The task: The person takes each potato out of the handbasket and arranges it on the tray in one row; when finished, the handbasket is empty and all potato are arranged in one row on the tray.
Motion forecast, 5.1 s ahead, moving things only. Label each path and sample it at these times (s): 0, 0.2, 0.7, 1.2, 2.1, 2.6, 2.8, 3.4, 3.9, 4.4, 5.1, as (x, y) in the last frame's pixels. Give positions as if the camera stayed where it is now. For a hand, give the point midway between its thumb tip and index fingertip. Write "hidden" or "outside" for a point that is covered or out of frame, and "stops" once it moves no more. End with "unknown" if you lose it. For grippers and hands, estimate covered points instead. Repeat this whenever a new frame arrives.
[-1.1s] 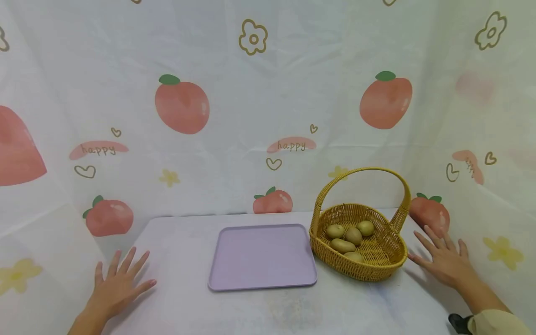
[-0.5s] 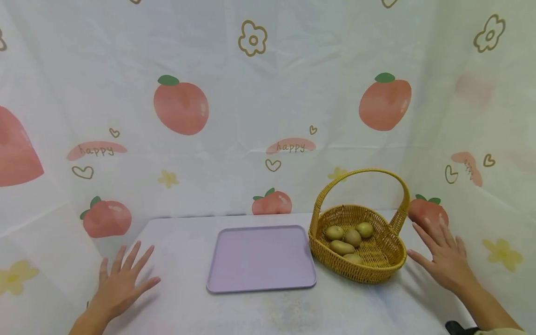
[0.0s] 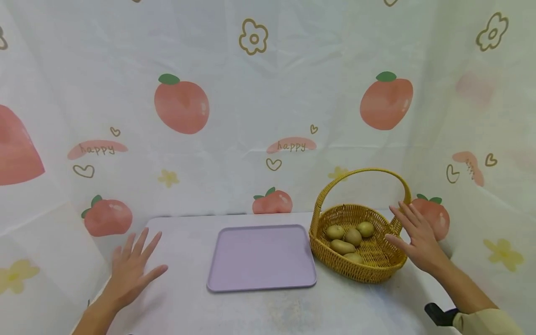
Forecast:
round yellow potato: (335, 232) (335, 232) (335, 232) (335, 232) (331, 232) (329, 233) (331, 230) (332, 224) (298, 236) (256, 248) (221, 263)
left hand: (159, 251) (164, 245) (174, 234) (193, 239) (209, 269) stops
right hand: (389, 223) (378, 217) (355, 204) (331, 215) (327, 234) (326, 236) (327, 232) (328, 227) (293, 239) (251, 253) (214, 266)

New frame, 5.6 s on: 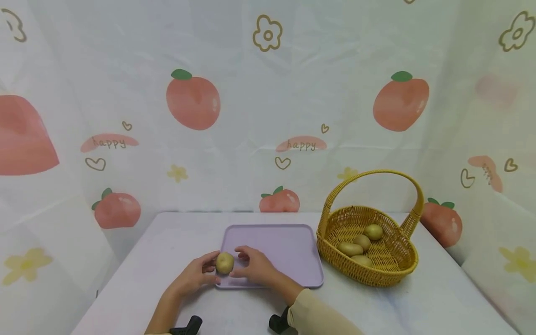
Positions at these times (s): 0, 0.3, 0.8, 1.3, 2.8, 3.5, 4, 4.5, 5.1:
round brownish potato: (362, 242) (362, 242) (362, 242) hidden (360, 240) (357, 233) (343, 240) (300, 251) (256, 256)
right hand: (229, 265) (245, 263) (280, 258) (329, 239) (350, 247) (351, 235) (339, 242) (293, 255) (249, 258)

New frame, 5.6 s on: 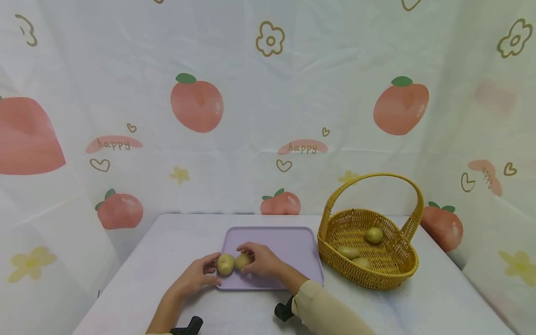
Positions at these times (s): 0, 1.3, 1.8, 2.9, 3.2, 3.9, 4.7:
long oval potato: (348, 251) (348, 251) (348, 251) (345, 251) (345, 248) (342, 234) (301, 240)
right hand: (236, 264) (293, 242) (323, 231) (336, 254) (341, 258) (336, 232) (294, 239)

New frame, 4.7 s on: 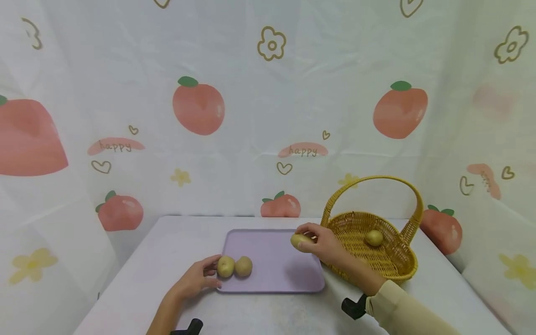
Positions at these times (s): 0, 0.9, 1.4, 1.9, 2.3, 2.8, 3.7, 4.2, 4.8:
long oval potato: (302, 242) (261, 260) (260, 266) stops
plump oval potato: (361, 264) (361, 264) (361, 264) (361, 264) (361, 264) (361, 264) (361, 264) (361, 264) (355, 255)
right hand: (295, 241) (254, 259) (255, 270) (253, 267) (259, 265) (288, 258) (343, 248) (344, 261) (344, 251)

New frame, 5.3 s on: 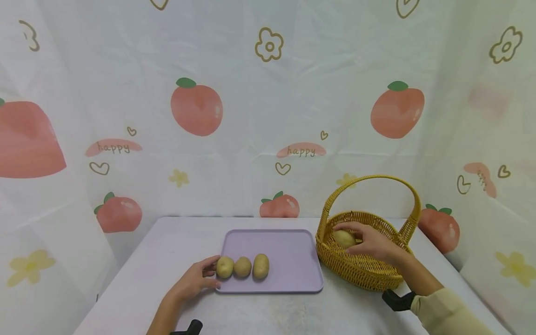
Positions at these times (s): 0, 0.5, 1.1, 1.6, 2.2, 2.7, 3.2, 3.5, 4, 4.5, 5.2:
plump oval potato: (344, 239) (311, 247) (282, 263) (278, 265) stops
round greenish-yellow potato: (372, 237) (372, 237) (372, 237) (372, 237) (372, 237) (372, 237) (372, 237) (372, 237) (371, 237) (365, 231) (353, 230)
right hand: (339, 243) (302, 250) (275, 260) (273, 262) (305, 248) (339, 238) (350, 224) (356, 229) (360, 241) (356, 234) (345, 232)

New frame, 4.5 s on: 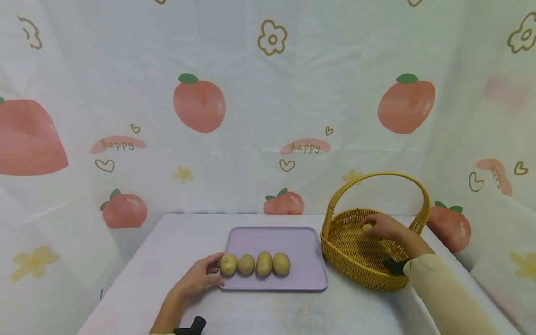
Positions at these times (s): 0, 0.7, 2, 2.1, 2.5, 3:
round greenish-yellow potato: (371, 230) (358, 230) (298, 261) stops
right hand: (361, 233) (350, 231) (290, 262) (290, 263) (292, 265) (307, 273)

